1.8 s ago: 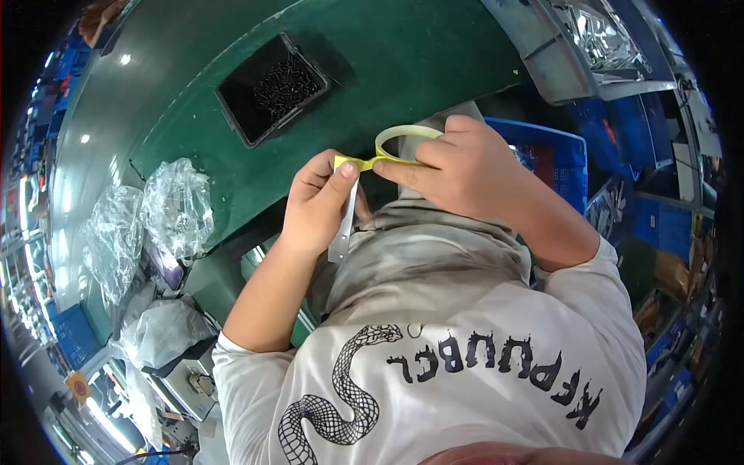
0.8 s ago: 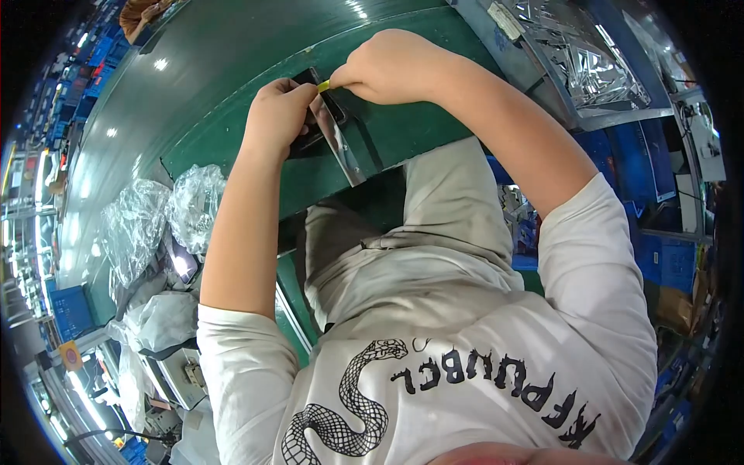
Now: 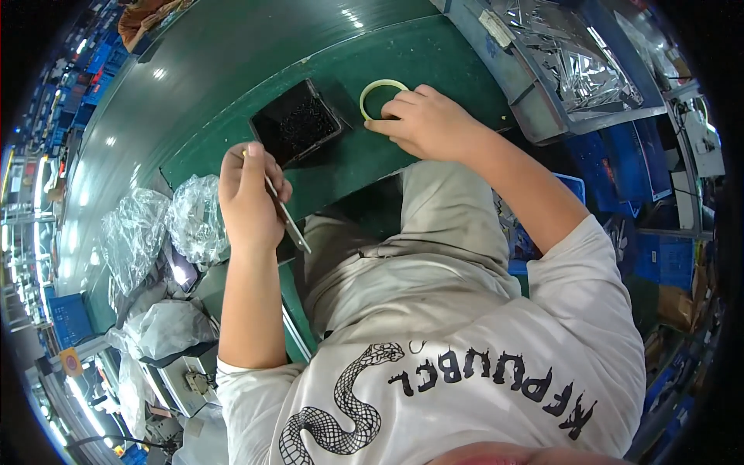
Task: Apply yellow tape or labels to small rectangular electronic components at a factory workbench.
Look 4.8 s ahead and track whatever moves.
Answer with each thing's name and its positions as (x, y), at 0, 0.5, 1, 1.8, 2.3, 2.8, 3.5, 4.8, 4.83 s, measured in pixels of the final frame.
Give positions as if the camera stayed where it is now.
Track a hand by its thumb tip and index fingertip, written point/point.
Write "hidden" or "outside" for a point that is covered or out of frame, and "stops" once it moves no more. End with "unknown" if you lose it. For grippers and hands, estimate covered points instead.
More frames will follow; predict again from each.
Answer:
yellow tape roll: (385, 101) (386, 104) (386, 104) (386, 104) (386, 104) (386, 104) (393, 167) (393, 196) (391, 196)
flat silver metal strip: (285, 212) (420, 216) hidden hidden hidden hidden hidden hidden hidden
flat silver metal strip: hidden hidden hidden hidden (536, 2) (320, 192) (312, 198) (323, 231) (318, 230)
left hand: (253, 143)/(263, 146) (424, 202)/(435, 193) (378, 227)/(378, 188) (384, 238)/(389, 216) (385, 234)/(388, 212) (298, 196)/(314, 175) (353, 203)/(347, 195) (372, 235)/(365, 225) (369, 233)/(362, 222)
right hand: (400, 139)/(376, 129) (410, 255)/(397, 236) (578, 206)/(582, 194) (563, 91)/(555, 85) outside (365, 205)/(364, 199) (403, 207)/(398, 198) (399, 242)/(387, 232) (399, 242)/(387, 232)

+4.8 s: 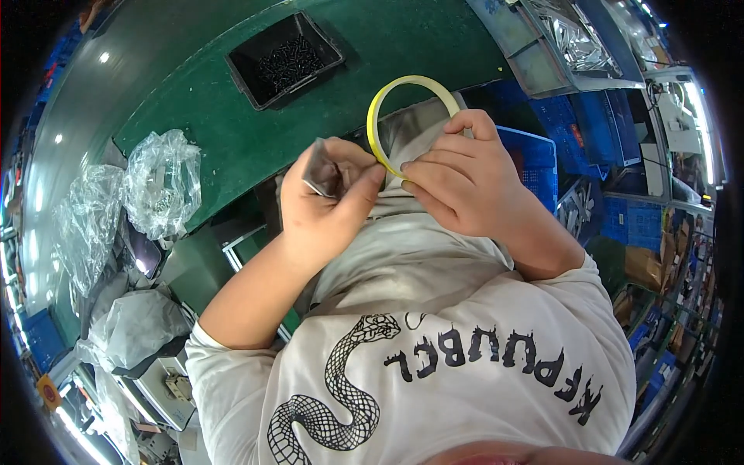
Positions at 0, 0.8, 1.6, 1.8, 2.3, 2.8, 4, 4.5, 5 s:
yellow tape roll: (414, 126) (411, 131) (416, 120) (408, 123) (405, 131) (402, 135) (395, 146) (402, 134) (415, 132)
flat silver metal strip: (319, 171) (319, 164) (312, 156) (328, 163) (343, 163) (348, 166) (351, 145) (370, 148) (371, 148)
left hand: (381, 172)/(375, 158) (368, 157)/(365, 154) (350, 145)/(350, 131) (357, 151)/(357, 141) (361, 163)/(351, 151) (362, 173)/(350, 154) (350, 141)/(359, 144) (370, 153)/(370, 164) (372, 156)/(371, 163)
right hand: (412, 183)/(407, 168) (405, 187)/(398, 171) (408, 171)/(406, 160) (406, 176)/(403, 164) (411, 181)/(403, 172) (407, 189)/(402, 178) (397, 144)/(397, 142) (399, 139)/(406, 138) (398, 137)/(405, 135)

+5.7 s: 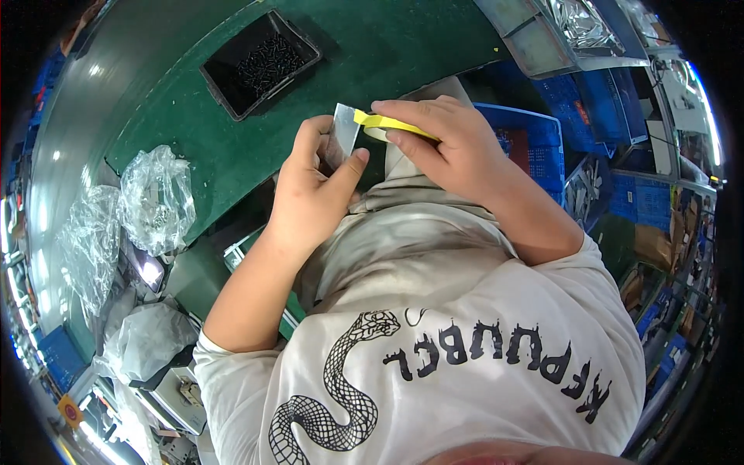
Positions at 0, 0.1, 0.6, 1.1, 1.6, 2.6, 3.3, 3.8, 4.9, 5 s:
yellow tape roll: (402, 128) (406, 127) (396, 130) (407, 123) (404, 122) (407, 124) (411, 114) (413, 117) (431, 123) (432, 123)
flat silver metal strip: (341, 139) (342, 137) (346, 130) (346, 131) (347, 135) (348, 144) (343, 138) (345, 141) (357, 145) (357, 145)
left hand: (365, 155)/(345, 130) (362, 152)/(343, 129) (356, 149)/(352, 112) (352, 146)/(351, 110) (351, 148)/(350, 108) (363, 160)/(349, 112) (355, 151)/(341, 106) (361, 157)/(340, 110) (367, 162)/(351, 115) (369, 163)/(351, 115)
right hand: (395, 139)/(380, 109) (402, 136)/(383, 108) (407, 151)/(380, 129) (412, 154)/(382, 123) (414, 153)/(376, 119) (419, 159)/(374, 124) (422, 150)/(379, 112) (425, 148)/(373, 114) (455, 167)/(398, 124) (457, 166)/(397, 124)

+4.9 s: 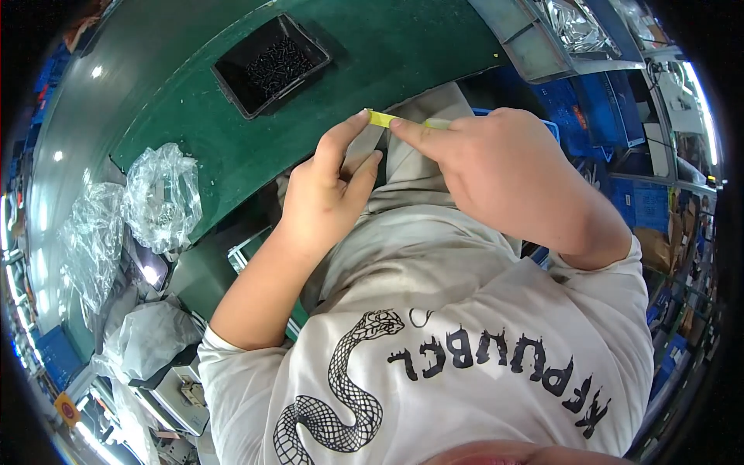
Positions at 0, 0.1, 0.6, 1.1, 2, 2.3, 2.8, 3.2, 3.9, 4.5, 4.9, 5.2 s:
yellow tape roll: (435, 124) (436, 124) (437, 126) (435, 116) (443, 118) (442, 119) (435, 116) (428, 113) (405, 89) (363, 8) (349, 6) (355, 5)
flat silver metal strip: (363, 145) (363, 146) (365, 149) (350, 146) (351, 156) (352, 165) (354, 143) (352, 158) (339, 162) (314, 105) (309, 97) (300, 96)
left hand: (372, 162)/(358, 117) (374, 164)/(358, 116) (380, 167)/(358, 115) (366, 160)/(349, 114) (346, 143)/(357, 126) (362, 157)/(355, 131) (354, 148)/(365, 133) (348, 155)/(361, 125) (334, 119)/(344, 126) (293, 35)/(298, 53) (284, 35)/(289, 50) (275, 39)/(280, 54)
right hand: (458, 166)/(403, 125) (459, 165)/(402, 125) (450, 155)/(394, 126) (441, 149)/(393, 118) (438, 150)/(393, 118) (434, 154)/(390, 124) (423, 159)/(381, 129) (427, 155)/(379, 131) (412, 143)/(354, 121) (356, 40)/(315, 38) (346, 33)/(306, 38) (352, 32)/(322, 30)

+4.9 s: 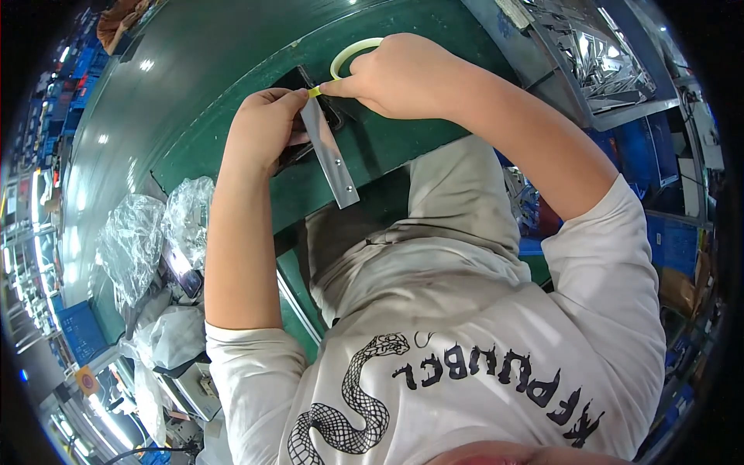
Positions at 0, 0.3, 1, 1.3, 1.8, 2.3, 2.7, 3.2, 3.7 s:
yellow tape roll: (362, 62) (372, 54) (394, 85) stops
flat silver metal strip: (329, 149) (322, 144) (348, 224) (372, 227) (392, 221) hidden hidden hidden hidden
left hand: (304, 88)/(311, 100) (298, 89)/(304, 101) (331, 179)/(344, 179) (373, 255)/(367, 215) (383, 215)/(388, 200) (354, 211)/(351, 186) (379, 230)/(376, 214) (371, 226)/(369, 210) (381, 228)/(377, 210)
right hand: (362, 87)/(325, 91) (372, 81)/(343, 77) (366, 265)/(362, 246) (368, 278)/(362, 267) (399, 261)/(410, 250) (556, 220)/(563, 216) (583, 33)/(590, 34) (562, 45)/(576, 41) (580, 10)/(586, 12)

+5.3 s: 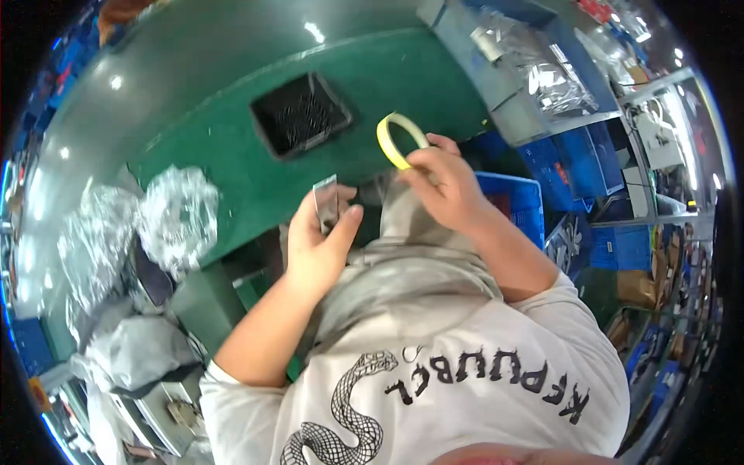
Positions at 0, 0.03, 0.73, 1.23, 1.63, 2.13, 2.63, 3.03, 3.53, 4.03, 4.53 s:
yellow tape roll: (403, 142) (404, 149) (385, 228) (382, 222) (378, 222) (365, 208) (353, 196) stops
flat silver metal strip: (327, 203) (325, 204) (310, 206) (306, 197) (317, 192) (258, 192) (249, 203) (244, 249) (235, 259) (242, 253) (278, 268)
left hand: (358, 212)/(349, 193) (359, 210)/(350, 193) (333, 205)/(345, 180) (346, 208)/(347, 206) (344, 199)/(345, 203) (273, 169)/(278, 167) (249, 176)/(255, 175) (249, 222)/(252, 220) (242, 236)/(243, 232) (259, 245)/(264, 241) (288, 270)/(285, 277)
right hand: (405, 175)/(403, 167) (408, 180)/(407, 172) (405, 255)/(407, 261) (404, 247)/(404, 249) (394, 247)/(394, 236) (372, 254)/(373, 244) (370, 259)/(367, 249) (372, 261)/(369, 250) (373, 259)/(370, 249) (382, 261)/(381, 250) (403, 187)/(405, 182)

